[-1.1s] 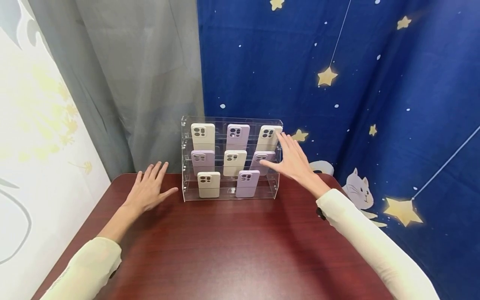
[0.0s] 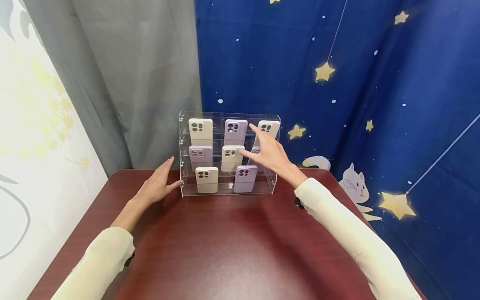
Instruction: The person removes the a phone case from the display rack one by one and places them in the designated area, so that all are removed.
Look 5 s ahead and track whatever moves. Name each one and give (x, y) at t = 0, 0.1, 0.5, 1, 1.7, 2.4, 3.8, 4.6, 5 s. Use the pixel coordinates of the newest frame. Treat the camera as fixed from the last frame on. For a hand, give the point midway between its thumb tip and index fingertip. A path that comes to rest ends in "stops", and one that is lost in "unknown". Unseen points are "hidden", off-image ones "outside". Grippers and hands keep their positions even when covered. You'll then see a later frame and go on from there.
right hand: (240, 137) (239, 136) (233, 135) (227, 133) (220, 133) (213, 129) (203, 123) (205, 119) (204, 115)

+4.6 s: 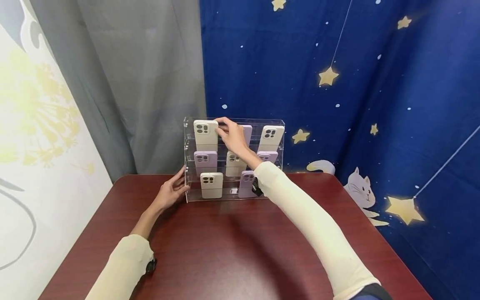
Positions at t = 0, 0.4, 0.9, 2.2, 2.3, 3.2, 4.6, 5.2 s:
cream phone case: (206, 136) (205, 131) (204, 124) (203, 155) (203, 159) (200, 186) (197, 205) (194, 212)
right hand: (210, 124) (209, 120) (210, 113) (211, 139) (210, 143) (206, 170) (201, 186) (201, 193)

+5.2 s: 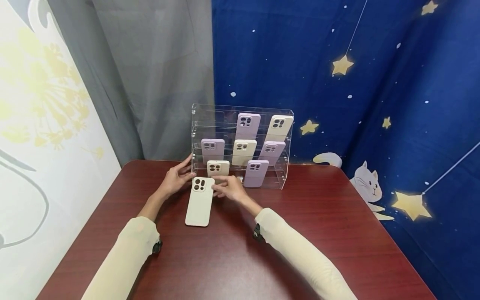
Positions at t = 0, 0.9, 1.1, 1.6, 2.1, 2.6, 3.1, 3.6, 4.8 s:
right hand: (206, 182) (205, 189) (206, 190) (206, 190) (207, 190) (208, 188) (211, 184) (213, 174) (225, 151)

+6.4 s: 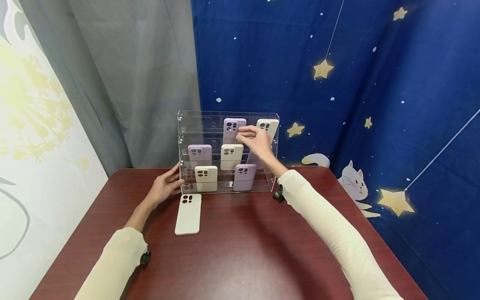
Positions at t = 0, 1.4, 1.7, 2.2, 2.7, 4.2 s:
lavender phone case: (234, 133) (233, 132) (234, 132) (233, 130) (233, 128) (222, 126)
right hand: (233, 132) (240, 125) (239, 127) (239, 124) (239, 121) (230, 118)

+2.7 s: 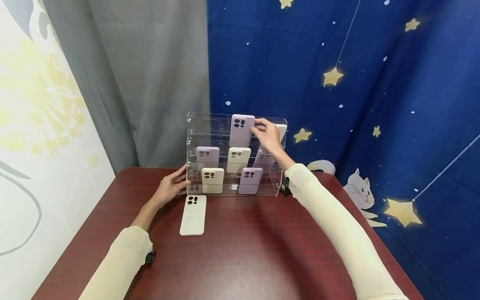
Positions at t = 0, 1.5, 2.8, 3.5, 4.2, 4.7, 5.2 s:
lavender phone case: (241, 131) (232, 129) (226, 157) (222, 175) (220, 189) (219, 198) (219, 201)
right hand: (248, 124) (240, 121) (234, 147) (229, 164) (226, 178) (225, 187) (225, 190)

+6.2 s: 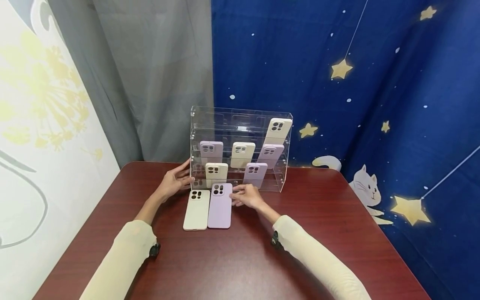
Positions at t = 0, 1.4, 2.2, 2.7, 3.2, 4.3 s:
right hand: (225, 193) (224, 198) (230, 191) (235, 183) (242, 170) (256, 154)

